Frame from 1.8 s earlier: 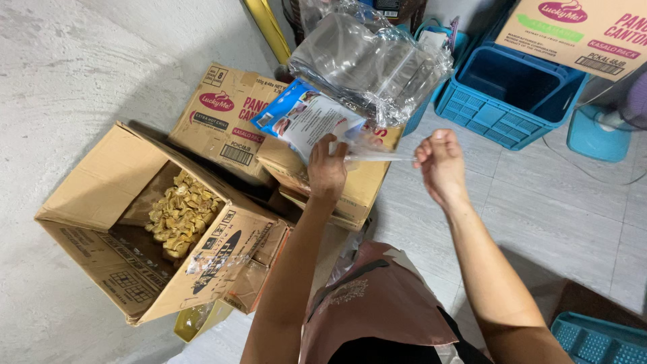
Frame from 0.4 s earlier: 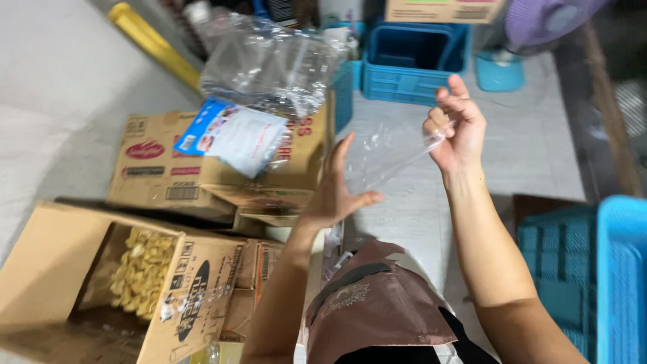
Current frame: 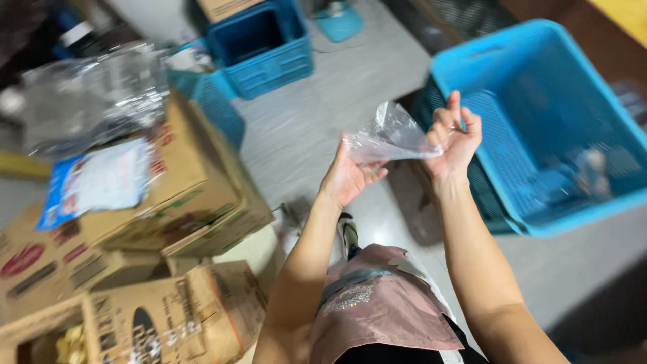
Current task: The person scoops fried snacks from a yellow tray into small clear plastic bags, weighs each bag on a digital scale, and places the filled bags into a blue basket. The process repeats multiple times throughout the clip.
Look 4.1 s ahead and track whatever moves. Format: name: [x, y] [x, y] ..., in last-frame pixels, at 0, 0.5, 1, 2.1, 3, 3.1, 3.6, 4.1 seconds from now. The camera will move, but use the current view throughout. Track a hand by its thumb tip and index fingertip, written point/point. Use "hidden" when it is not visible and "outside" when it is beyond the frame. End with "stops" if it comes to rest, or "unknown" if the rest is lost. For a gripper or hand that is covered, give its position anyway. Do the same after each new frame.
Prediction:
clear plastic glove: [389, 140] [611, 238] outside outside outside outside outside outside
left hand: [343, 133]/[376, 138] [588, 238]/[609, 208] outside outside outside outside outside outside
right hand: [467, 107]/[457, 93] [645, 254]/[636, 250] outside outside outside outside outside outside

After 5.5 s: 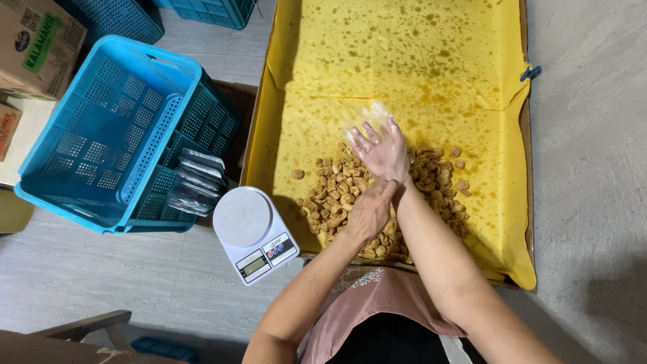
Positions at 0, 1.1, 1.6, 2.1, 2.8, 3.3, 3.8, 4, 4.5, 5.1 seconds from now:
clear plastic glove: [378, 144] [369, 156] [371, 154] [377, 166] [393, 172] [376, 183] [352, 191] [344, 184] [309, 241] [298, 249]
left hand: [385, 193]/[394, 186] [374, 186]/[385, 176] [379, 181]/[383, 178] [405, 204]/[403, 204] [383, 187]/[383, 182] [401, 190]/[399, 182] [406, 233]/[384, 198] [315, 226]/[317, 218] [174, 214]/[182, 209] [196, 195]/[200, 190]
right hand: [397, 107]/[374, 112] [338, 178]/[341, 140] [395, 120]/[370, 113] [354, 142]/[360, 124] [358, 159]/[363, 141] [352, 201]/[342, 180] [344, 176]/[322, 172] [312, 164]/[308, 157] [270, 245]/[290, 197] [269, 251]/[282, 202]

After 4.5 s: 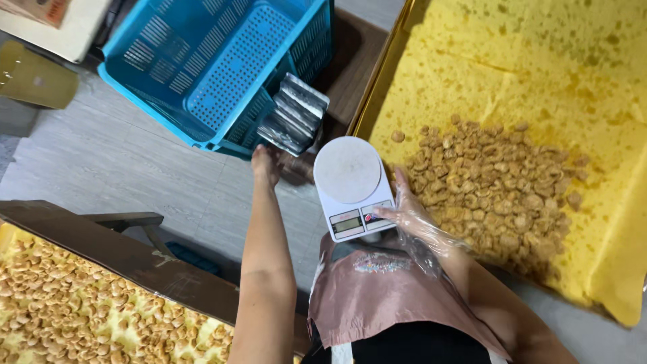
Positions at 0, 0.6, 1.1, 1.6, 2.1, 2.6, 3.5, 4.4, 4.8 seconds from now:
clear plastic glove: [412, 217] [398, 222] [463, 209] [508, 215] [516, 227] [511, 218] [629, 230] [581, 242] [594, 245]
clear and silver foil pouch: hidden [288, 130] [280, 136] [410, 140] [488, 150] [469, 144] [541, 167] [501, 162] [505, 164]
left hand: [261, 146]/[269, 142] [284, 132]/[288, 128] [272, 131]/[278, 135] [461, 177]/[453, 175] [491, 186]/[497, 172] [493, 178]/[499, 165] [438, 135]/[417, 110] [451, 139]/[441, 123] [461, 141]/[448, 136]
right hand: [371, 209]/[399, 164] [364, 214]/[391, 168] [436, 175]/[448, 160] [475, 175]/[466, 170] [502, 180]/[496, 185] [495, 173]/[488, 172] [575, 182]/[559, 159] [543, 187]/[533, 189] [553, 188]/[540, 187]

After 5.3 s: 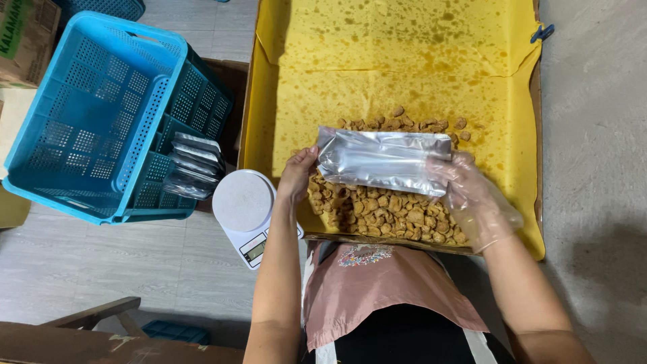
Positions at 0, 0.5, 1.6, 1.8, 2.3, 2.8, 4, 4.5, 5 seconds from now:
clear plastic glove: [477, 200] [422, 182] [376, 208] [370, 216] [424, 194] [451, 178] [441, 145] [426, 168] [447, 170]
clear and silver foil pouch: [382, 160] [367, 145] [289, 166] [296, 171] [347, 168] [395, 169] [360, 174] [353, 169] [362, 170]
left hand: [315, 149]/[322, 158] [368, 160]/[368, 151] [276, 183]/[279, 151] [280, 185]/[286, 153] [340, 180]/[343, 148] [404, 183]/[387, 152] [352, 193]/[350, 158] [345, 185]/[340, 153] [357, 189]/[355, 151]
right hand: [430, 166]/[422, 157] [367, 166]/[365, 148] [363, 212]/[351, 191] [363, 210]/[355, 200] [394, 166]/[394, 148] [457, 144]/[446, 126] [402, 145]/[418, 120] [411, 169]/[397, 142] [412, 155]/[410, 141]

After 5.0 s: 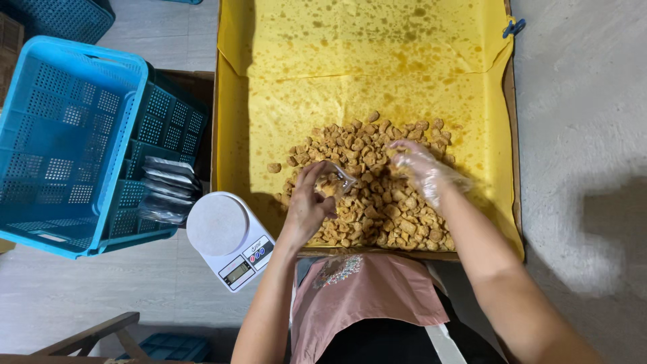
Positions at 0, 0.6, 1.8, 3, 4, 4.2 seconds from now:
clear plastic glove: [425, 172] [406, 183] [395, 173] [405, 178] [432, 182] [435, 185]
clear and silver foil pouch: [334, 182] [359, 172] [320, 191] [332, 173] [340, 176] [326, 187]
left hand: [330, 202]/[325, 163] [366, 190]/[348, 154] [306, 216]/[305, 174] [330, 197]/[322, 161] [334, 188]/[333, 156] [325, 198]/[317, 166]
right hand: [388, 159]/[386, 143] [391, 143]/[382, 127] [360, 167]/[374, 143] [370, 147]/[365, 132] [391, 153]/[383, 140] [388, 168]/[381, 162]

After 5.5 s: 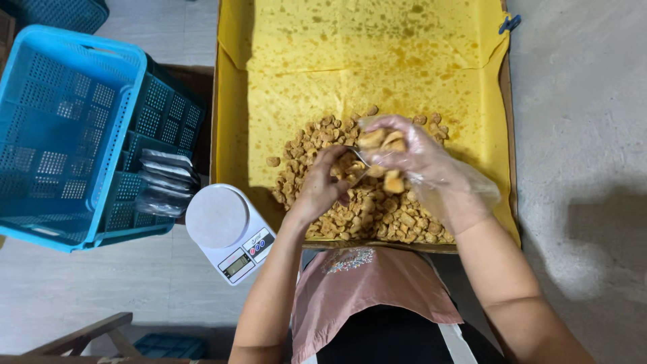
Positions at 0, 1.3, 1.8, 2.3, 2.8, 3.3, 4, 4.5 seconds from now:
clear plastic glove: [435, 172] [412, 177] [414, 175] [367, 176] [365, 174] [374, 175] [385, 168] [385, 167]
clear and silver foil pouch: [351, 169] [341, 175] [323, 181] [191, 209] [165, 217] [183, 213] stops
left hand: [344, 188]/[343, 154] [326, 190]/[333, 155] [311, 195]/[315, 163] [172, 228]/[162, 194] [132, 228]/[119, 209] [152, 214]/[145, 197] [171, 211]/[158, 210] [163, 200]/[152, 185]
right hand: [375, 160]/[367, 130] [373, 160]/[327, 167] [384, 158]/[345, 145] [341, 168]/[312, 162] [335, 173]/[313, 165] [344, 173]/[324, 163] [356, 162]/[338, 156] [357, 163]/[340, 154]

